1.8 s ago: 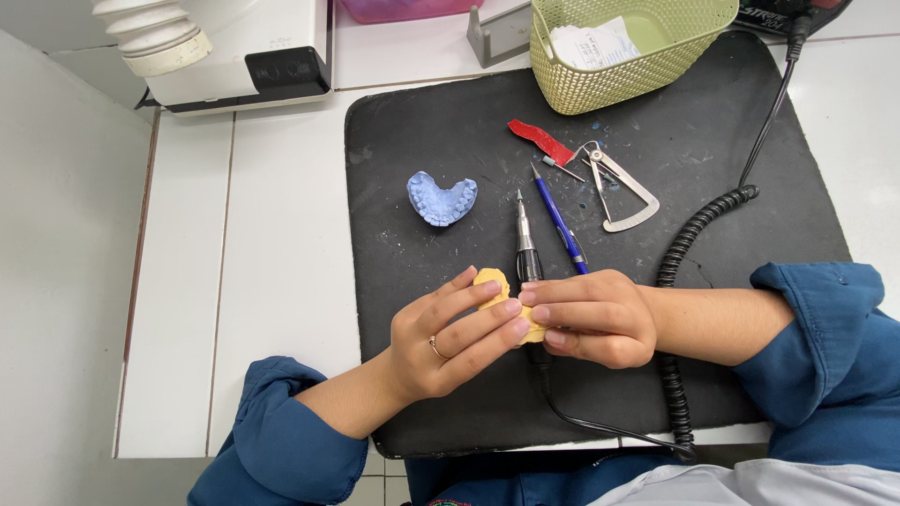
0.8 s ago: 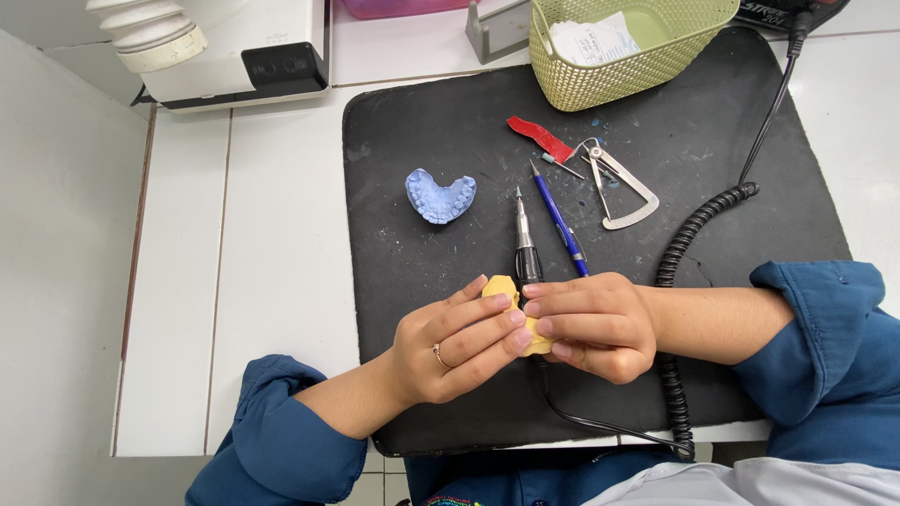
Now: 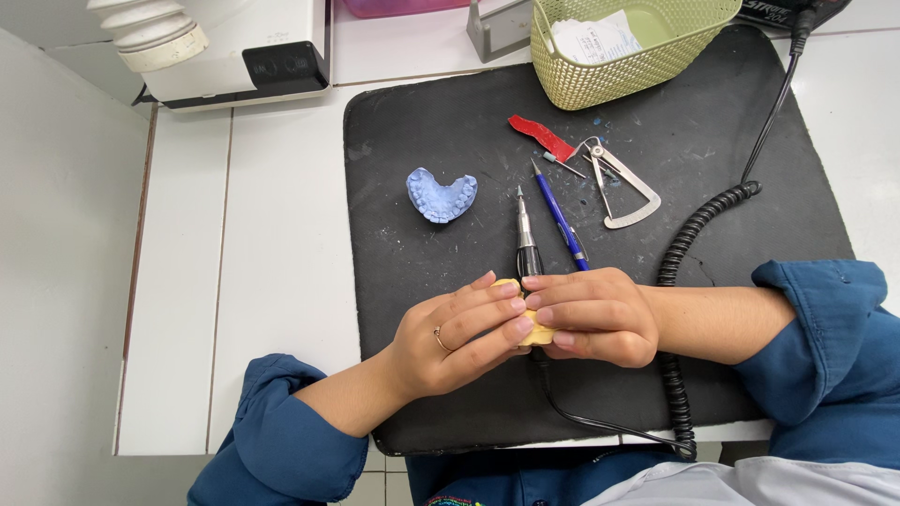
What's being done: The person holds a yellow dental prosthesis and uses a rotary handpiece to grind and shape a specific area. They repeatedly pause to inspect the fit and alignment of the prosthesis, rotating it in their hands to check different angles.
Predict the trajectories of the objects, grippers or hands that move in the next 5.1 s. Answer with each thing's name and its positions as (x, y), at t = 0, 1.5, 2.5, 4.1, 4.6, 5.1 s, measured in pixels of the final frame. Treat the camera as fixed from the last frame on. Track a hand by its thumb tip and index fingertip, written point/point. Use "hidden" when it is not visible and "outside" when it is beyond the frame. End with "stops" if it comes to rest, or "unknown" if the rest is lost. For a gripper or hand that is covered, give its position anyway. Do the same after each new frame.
yellow dental arch model: (522, 315) (510, 323) (505, 319) hidden hidden (534, 328)
small tooth-colored dental bridge: hidden (522, 297) (506, 287) hidden hidden hidden
left hand: (530, 344)/(529, 325) (493, 300)/(501, 304) (471, 300)/(495, 300) unknown
right hand: (540, 341)/(568, 331) (521, 338)/(522, 270) (520, 312)/(518, 282) (544, 316)/(536, 298) (546, 317)/(544, 305) (529, 298)/(545, 275)

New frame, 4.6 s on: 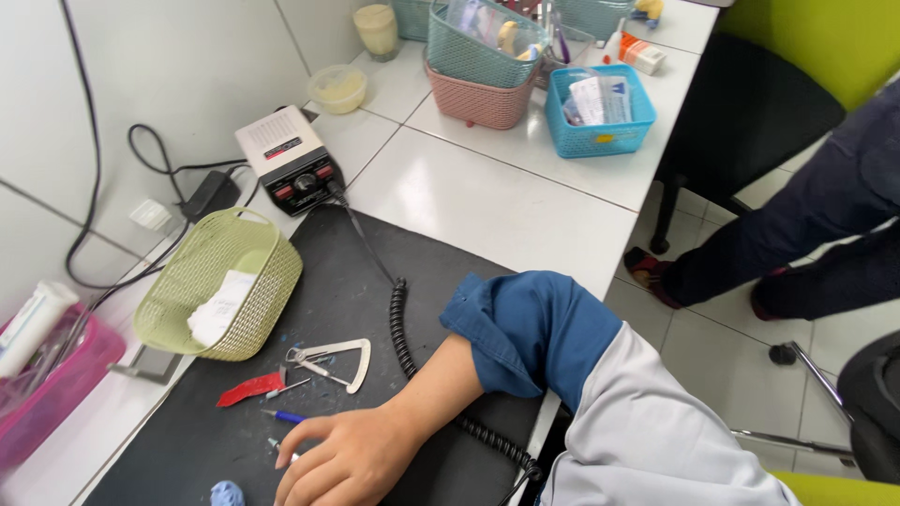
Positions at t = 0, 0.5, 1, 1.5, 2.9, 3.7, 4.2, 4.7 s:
left hand: (347, 486)/(318, 471) outside outside outside outside/(251, 489) outside/(247, 492) outside/(245, 495) outside/(245, 500)
right hand: outside outside outside outside outside/(259, 505) outside/(265, 495) (276, 505)/(254, 498) (272, 505)/(254, 493)

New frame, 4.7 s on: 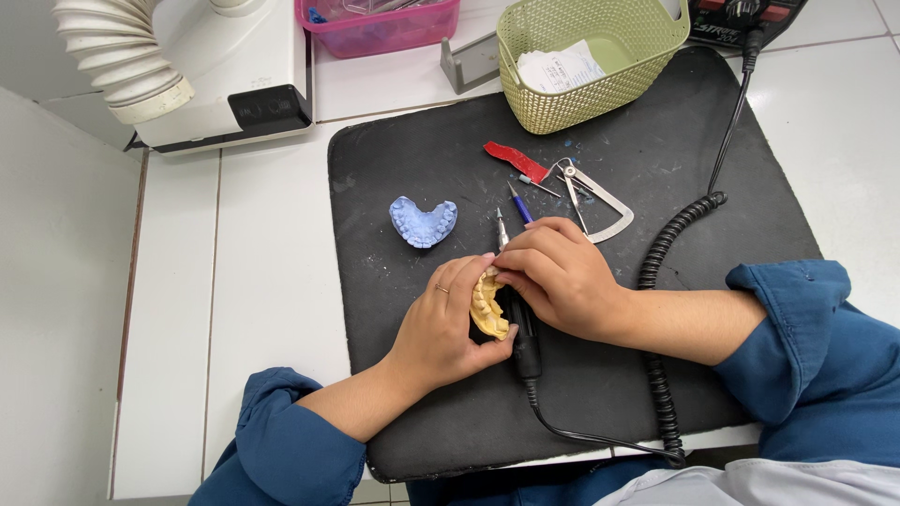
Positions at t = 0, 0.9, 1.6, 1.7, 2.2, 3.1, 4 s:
left hand: (513, 332)/(489, 256) (505, 332)/(488, 265) (506, 337)/(487, 261) (506, 338)/(487, 260) (513, 356)/(491, 250) (498, 306)/(490, 264) (511, 323)/(473, 289)
right hand: (498, 278)/(501, 259) (498, 281)/(498, 261) (498, 286)/(496, 267) (498, 289)/(498, 267) (503, 282)/(506, 264) (500, 307)/(488, 281) (521, 288)/(490, 271)

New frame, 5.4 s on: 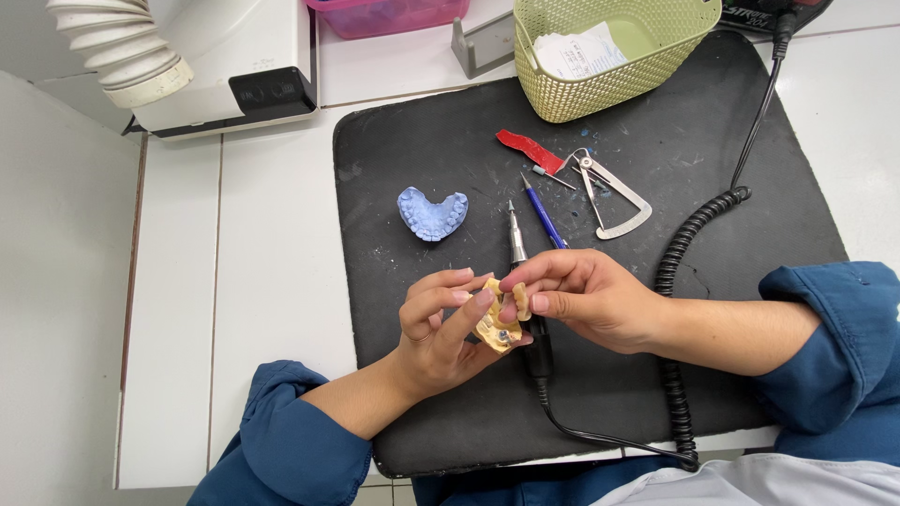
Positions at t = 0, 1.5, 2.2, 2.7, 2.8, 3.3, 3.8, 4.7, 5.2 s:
yellow dental arch model: (496, 322) (501, 316) (500, 310) (496, 305) stops
left hand: (527, 335)/(494, 292) (520, 323)/(505, 283) (519, 318)/(502, 286) (516, 313)/(496, 278) (517, 316)/(497, 278) (513, 309)/(494, 271) (510, 308)/(498, 272) (509, 307)/(489, 269) (508, 306)/(490, 271)
right hand: (541, 296)/(506, 286) (520, 315)/(512, 296) stops

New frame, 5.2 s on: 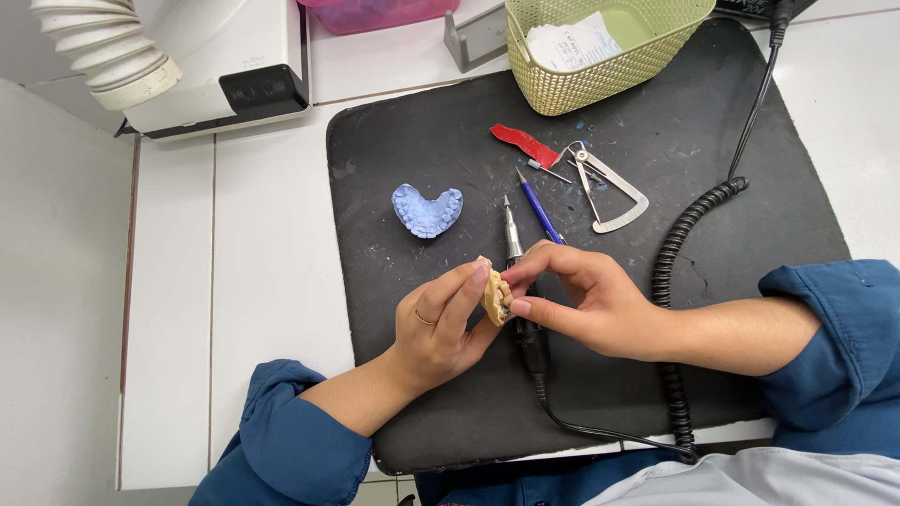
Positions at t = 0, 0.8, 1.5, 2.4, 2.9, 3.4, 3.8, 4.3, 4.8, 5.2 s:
yellow dental arch model: (494, 297) (496, 300) (494, 298) (496, 296) (497, 297) (484, 292) (478, 297) (483, 306) (472, 258) (467, 257)
small tooth-colored dental bridge: (505, 292) (504, 293) (503, 290) (504, 288) (507, 287) (511, 282) (522, 285) (524, 286) (527, 249) (511, 261)
left hand: (506, 302)/(485, 268) (505, 297)/(499, 272) (502, 296)/(497, 269) (509, 304)/(500, 265) (504, 300)/(504, 268) (505, 298)/(495, 288) (510, 311)/(461, 284) (515, 324)/(464, 295) (489, 283)/(456, 218) (501, 289)/(474, 231)
right hand: (520, 310)/(502, 284) (519, 305)/(503, 286) (515, 298)/(504, 278) (514, 300)/(503, 289) (515, 294)/(502, 282) (519, 296)/(514, 285) (536, 287)/(511, 287) (539, 288)/(510, 279) (543, 249)/(518, 225) (531, 262)/(516, 250)

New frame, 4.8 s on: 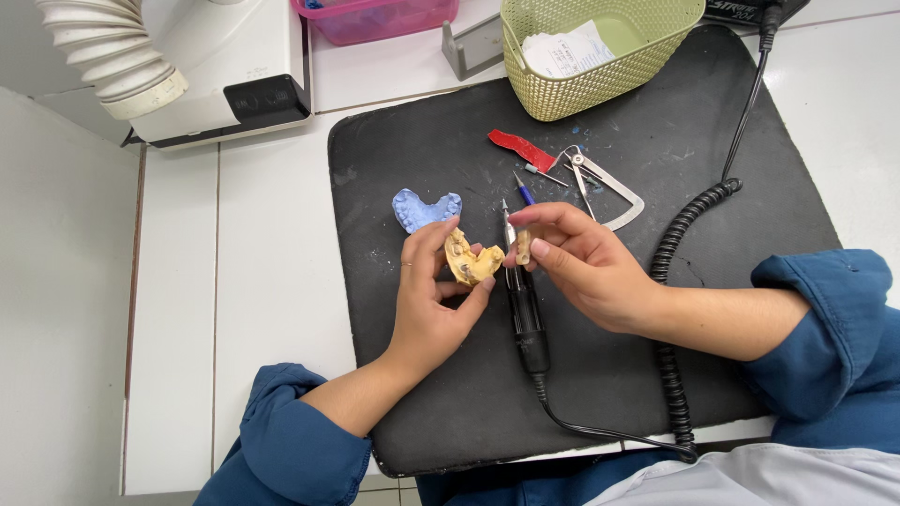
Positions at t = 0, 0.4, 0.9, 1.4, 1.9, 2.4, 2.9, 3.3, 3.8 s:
small tooth-colored dental bridge: (523, 249) (508, 260) (501, 278) (461, 271) (466, 280) (470, 281) (479, 284) stops
black and silver rotary handpiece: (522, 295) (522, 295) (522, 295) (522, 295) (531, 317) (635, 350) (619, 346) stops
left hand: (488, 283)/(454, 219) (499, 288)/(471, 231) (503, 290)/(489, 260) (464, 277)/(454, 260) (463, 288)/(459, 267) (467, 293)/(463, 269) (479, 296)/(472, 271) stops
right hand: (539, 248)/(515, 226) (528, 261)/(513, 250) (521, 281)/(510, 266) (550, 261)/(506, 240) (539, 281)/(528, 279) (554, 327)/(561, 297) (548, 340)/(538, 297) (542, 337)/(538, 297) (537, 335)/(537, 295)

